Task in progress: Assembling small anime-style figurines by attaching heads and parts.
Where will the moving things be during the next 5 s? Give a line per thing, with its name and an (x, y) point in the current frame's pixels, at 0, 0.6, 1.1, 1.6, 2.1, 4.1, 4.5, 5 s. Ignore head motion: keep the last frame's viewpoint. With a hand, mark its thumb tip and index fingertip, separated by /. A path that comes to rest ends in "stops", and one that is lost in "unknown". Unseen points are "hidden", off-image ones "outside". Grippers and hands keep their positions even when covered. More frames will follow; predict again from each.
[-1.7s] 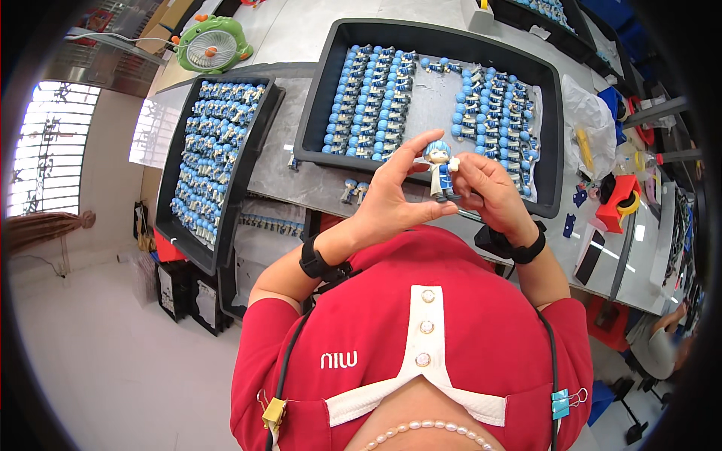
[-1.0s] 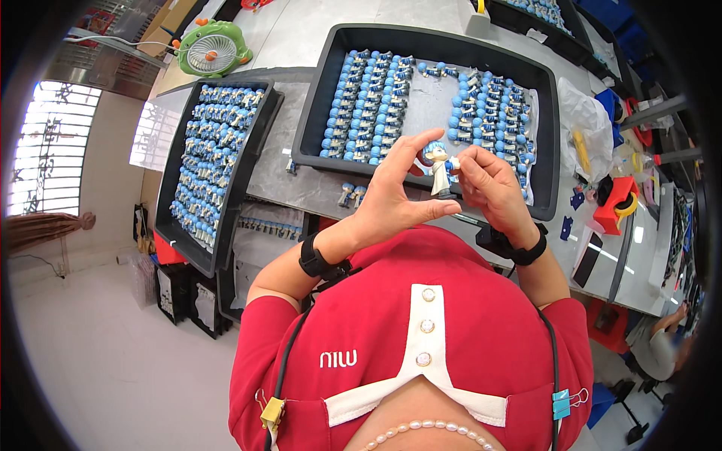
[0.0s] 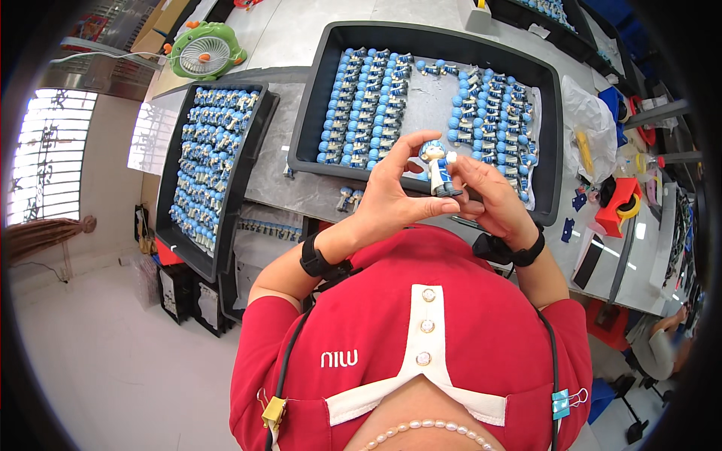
blue-haired figurine in white and blue coat: (439, 169) (441, 174) (442, 183) (437, 188) (432, 181) (446, 199) (445, 205) (443, 205)
left hand: (456, 210)/(436, 134) (453, 220)/(437, 132) (449, 223)/(443, 145) (450, 232)/(440, 151) (437, 214)/(438, 147) (457, 224)/(471, 161) (461, 224)/(469, 173) (458, 220)/(463, 176)
right hand: (466, 158)/(449, 177) (460, 168)/(418, 186) (459, 193)/(424, 194) (454, 199)/(424, 185) (493, 166)/(476, 151) (471, 213)/(471, 201) (465, 212)/(467, 204) (462, 215)/(463, 207)

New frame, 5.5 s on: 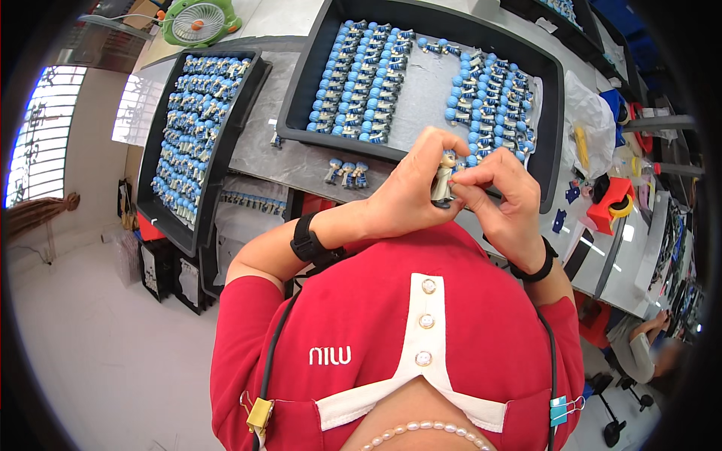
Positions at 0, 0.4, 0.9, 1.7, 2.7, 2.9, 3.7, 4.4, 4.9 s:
blue-haired figurine in white and blue coat: (444, 179) (445, 178) (443, 177) (442, 176) (443, 174) (437, 167) (364, 141) (319, 161) (324, 165)
left hand: (459, 198)/(465, 154) (459, 198)/(464, 150) (460, 195)/(464, 149) (459, 195)/(463, 148) (460, 195)/(465, 146) (457, 200)/(455, 137) (393, 167)/(374, 108) (324, 163)/(314, 147) (368, 175)/(328, 149)
right hand: (462, 185)/(463, 178) (460, 184)/(464, 176) (462, 185)/(463, 178) (460, 189)/(462, 182) (467, 180)/(468, 175) (467, 193)/(465, 185) (499, 142)/(485, 138) stops

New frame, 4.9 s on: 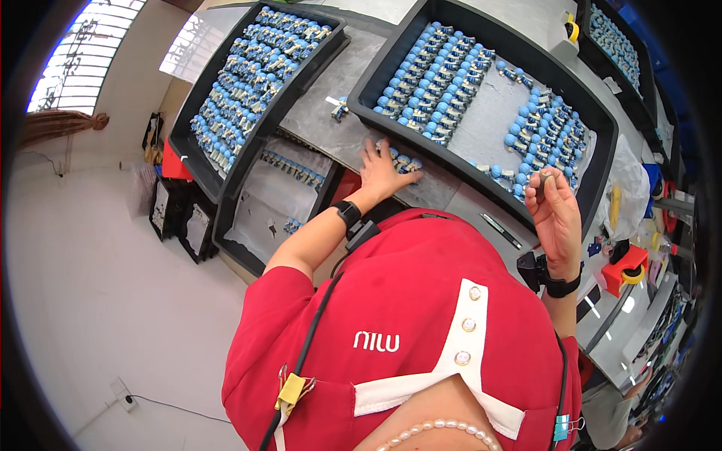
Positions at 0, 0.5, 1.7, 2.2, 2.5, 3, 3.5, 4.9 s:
blue-haired figurine in white and blue coat: (377, 151) (377, 151) (378, 144) (313, 168) (269, 218) (280, 209) (281, 210) hidden
bunch of three blue-haired figurines: (403, 163) (401, 167) (396, 166) (329, 182) (279, 226) (290, 217) (291, 217) hidden
small gray block: (543, 184) (545, 186) (544, 183) (527, 164) (452, 155) (363, 186) (340, 187) hidden
left hand: (416, 173)/(384, 137) (408, 184)/(397, 138) (398, 181)/(390, 146) (344, 193)/(324, 166) (291, 235)/(277, 215) (298, 226)/(287, 208) (296, 219)/(279, 214) (288, 204)/(288, 197)
right hand: (554, 179)/(545, 173) (555, 182)/(545, 179) (555, 177)/(546, 168) (537, 157)/(527, 150) (459, 147)/(450, 142) (364, 176)/(363, 174) (339, 178)/(340, 178) (489, 177)/(487, 168)

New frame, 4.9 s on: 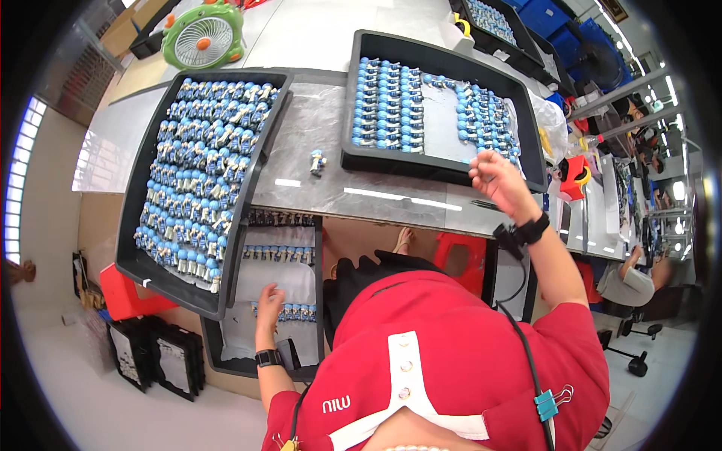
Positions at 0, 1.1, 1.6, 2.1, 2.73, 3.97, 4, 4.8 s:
blue-haired figurine in white and blue coat: hidden (483, 136) (490, 143) (487, 139) (497, 145) (485, 147) stops
small gray block: hidden hidden hidden (509, 146) (515, 143) (513, 149) (512, 149) (509, 161)
left hand: (279, 292)/(273, 285) (498, 168)/(481, 108) (500, 172)/(494, 115) (499, 168)/(485, 112) (513, 169)/(491, 122) (504, 170)/(476, 130) stops
right hand: (482, 162)/(477, 157) (492, 146)/(486, 153) (499, 152)/(483, 154) (517, 140)/(508, 142) (510, 142)/(498, 140) (502, 142)/(496, 142) (501, 143)/(496, 144) (499, 156)/(492, 167)

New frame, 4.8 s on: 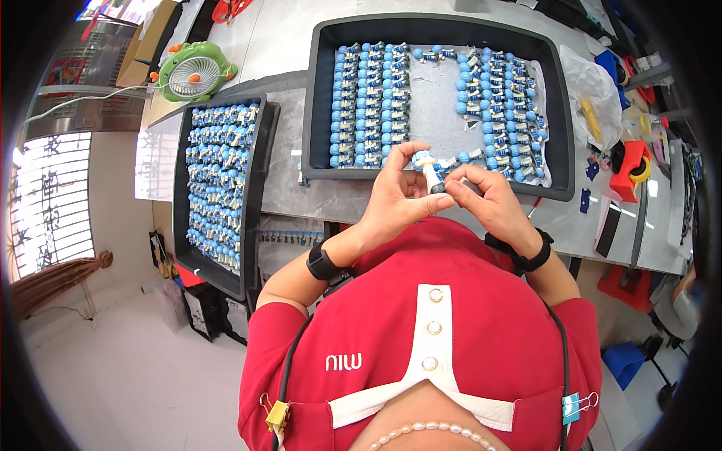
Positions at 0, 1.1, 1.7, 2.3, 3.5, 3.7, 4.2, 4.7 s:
blue-haired figurine in white and blue coat: (430, 174) (432, 175) (444, 226) (443, 231) (442, 226) stops
small gray block: (472, 186) (478, 163) (468, 195) hidden hidden hidden hidden hidden
left hand: (449, 201)/(428, 147) (448, 204)/(434, 153) (448, 259)/(461, 209) (444, 266)/(460, 211) (458, 275)/(461, 207) (456, 276)/(464, 204) (459, 260)/(452, 211) (457, 247)/(445, 206)
right hand: (449, 185)/(447, 193) (484, 166)/(460, 154) (467, 210)/(463, 187) (463, 238)/(457, 225) (459, 232)/(458, 222) (459, 232)/(458, 223) (455, 231)/(452, 223) (448, 227)/(448, 223)

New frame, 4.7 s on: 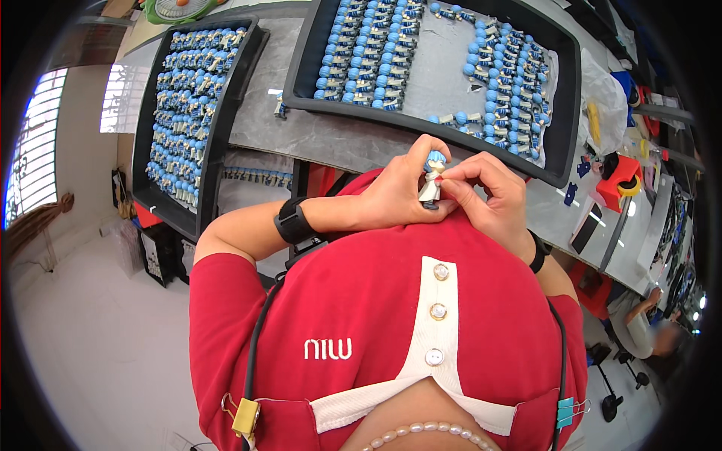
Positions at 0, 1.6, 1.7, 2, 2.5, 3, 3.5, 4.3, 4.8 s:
blue-haired figurine in white and blue coat: (432, 179) (433, 156) (433, 156) (436, 160) (436, 163) (430, 171) (429, 173) (437, 163) (436, 164)
left hand: (451, 207)/(445, 159) (417, 138)/(440, 129) (418, 138)/(440, 128) (422, 145)/(442, 133) (423, 157)/(442, 136) (414, 159)/(444, 134) (414, 160)/(448, 138) (433, 165)/(445, 138) (435, 166)/(440, 145)
right hand: (448, 182)/(449, 178) (461, 171)/(461, 165) (462, 170)/(461, 165) (462, 173)/(461, 168) (466, 175)/(465, 168) (457, 194)/(456, 186) (455, 197)/(456, 190) (469, 173)/(469, 164) (470, 169)/(468, 161)

